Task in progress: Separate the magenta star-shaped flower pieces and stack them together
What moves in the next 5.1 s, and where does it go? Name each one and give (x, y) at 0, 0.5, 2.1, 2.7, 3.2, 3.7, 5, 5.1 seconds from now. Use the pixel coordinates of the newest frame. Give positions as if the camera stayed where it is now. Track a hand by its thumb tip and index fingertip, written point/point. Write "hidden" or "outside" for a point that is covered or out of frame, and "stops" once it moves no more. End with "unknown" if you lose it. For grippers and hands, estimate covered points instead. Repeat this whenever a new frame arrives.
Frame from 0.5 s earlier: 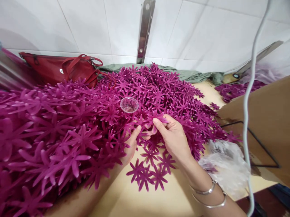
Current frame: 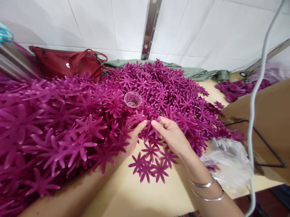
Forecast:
right hand: (152, 121)/(160, 131) (158, 119)/(159, 113) (167, 119)/(163, 105) (117, 106)/(122, 108) (117, 98)/(128, 106) (149, 118)/(148, 117) (152, 142)/(150, 143) (155, 137)/(154, 137)

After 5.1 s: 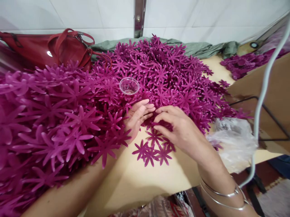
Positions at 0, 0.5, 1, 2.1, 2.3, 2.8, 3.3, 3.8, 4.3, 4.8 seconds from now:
magenta star-shaped flower piece: hidden (157, 113) (156, 114) (149, 106) (149, 105) (147, 104) (153, 110) (155, 113) (153, 113) (153, 112)
magenta star-shaped flower piece: hidden (158, 112) (157, 114) (168, 102) (169, 100) (174, 103) hidden hidden hidden hidden
left hand: (144, 105)/(149, 101) (154, 114)/(153, 114) (155, 115)/(154, 114) (144, 107)/(143, 106) (145, 107)/(145, 107) (147, 107)/(145, 106) (150, 110)/(151, 108) (153, 113)/(153, 113) (152, 113)/(150, 116) (151, 113)/(150, 112)
right hand: (156, 124)/(155, 123) (155, 118)/(158, 102) (157, 114)/(159, 116) (173, 105)/(173, 107) (171, 105)/(174, 105) (172, 104)/(173, 105) (161, 110)/(165, 99) (160, 111)/(161, 108) (156, 114)/(157, 114) (157, 113)/(157, 110)

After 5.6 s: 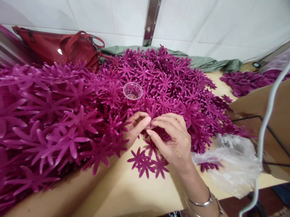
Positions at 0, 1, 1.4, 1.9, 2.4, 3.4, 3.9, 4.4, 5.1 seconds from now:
magenta star-shaped flower piece: (152, 118) (154, 122) (156, 124) (153, 116) (155, 121) (154, 117) (155, 120) (152, 122) hidden
left hand: (150, 118)/(150, 120) (155, 122)/(153, 123) (155, 122)/(153, 123) (149, 117)/(149, 118) (154, 122)/(154, 121) (150, 118)/(149, 119) (150, 119)/(149, 120) (149, 117)/(145, 114) (163, 144)/(176, 140)
right hand: (149, 128)/(152, 125) (159, 122)/(157, 124) (162, 120)/(160, 124) (167, 118)/(171, 112) (160, 121)/(158, 123) (162, 119)/(165, 116) (164, 118)/(163, 120) (169, 118)/(172, 116) (196, 117)/(201, 106)

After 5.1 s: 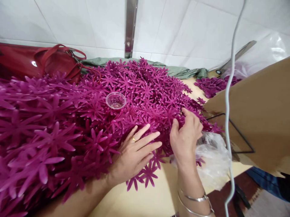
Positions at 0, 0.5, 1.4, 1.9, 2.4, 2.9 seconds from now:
magenta star-shaped flower piece: hidden hidden (131, 124) (145, 119) (138, 127) (140, 126)
left hand: (149, 150)/(159, 144) (137, 137)/(142, 135) (126, 124)/(126, 120) (126, 122)/(125, 122) (131, 134)/(134, 128) (129, 129)/(129, 129)
right hand: (175, 120)/(178, 110) (182, 117)/(178, 113) (136, 135)/(137, 129) (148, 124)/(153, 121) (146, 133)/(143, 134) (152, 127)/(147, 123)

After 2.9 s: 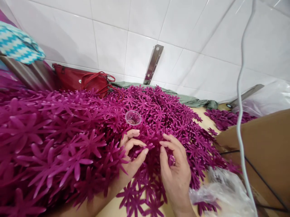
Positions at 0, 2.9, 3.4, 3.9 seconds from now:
right hand: (165, 149)/(162, 145) (143, 153)/(141, 151) (139, 156)/(137, 145) (156, 145)/(152, 138)

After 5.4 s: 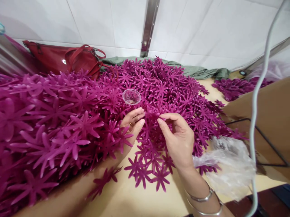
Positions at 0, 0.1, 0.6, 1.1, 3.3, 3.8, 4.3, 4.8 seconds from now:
magenta star-shaped flower piece: (152, 118) (151, 119) (148, 120) (148, 122) hidden hidden (145, 116) (141, 116)
magenta star-shaped flower piece: (154, 118) (153, 119) (150, 120) (150, 122) (170, 117) (170, 116) (160, 126) (155, 122)
left hand: (146, 119)/(144, 112) (146, 119)/(144, 115) (145, 121)/(148, 119) (147, 124)/(148, 122) unknown
right hand: (160, 120)/(160, 118) (160, 121)/(158, 121) (153, 124)/(150, 121) (153, 124)/(150, 124) (169, 112)/(165, 111) (164, 116)/(164, 119) (150, 125)/(158, 134) (150, 125)/(152, 127)

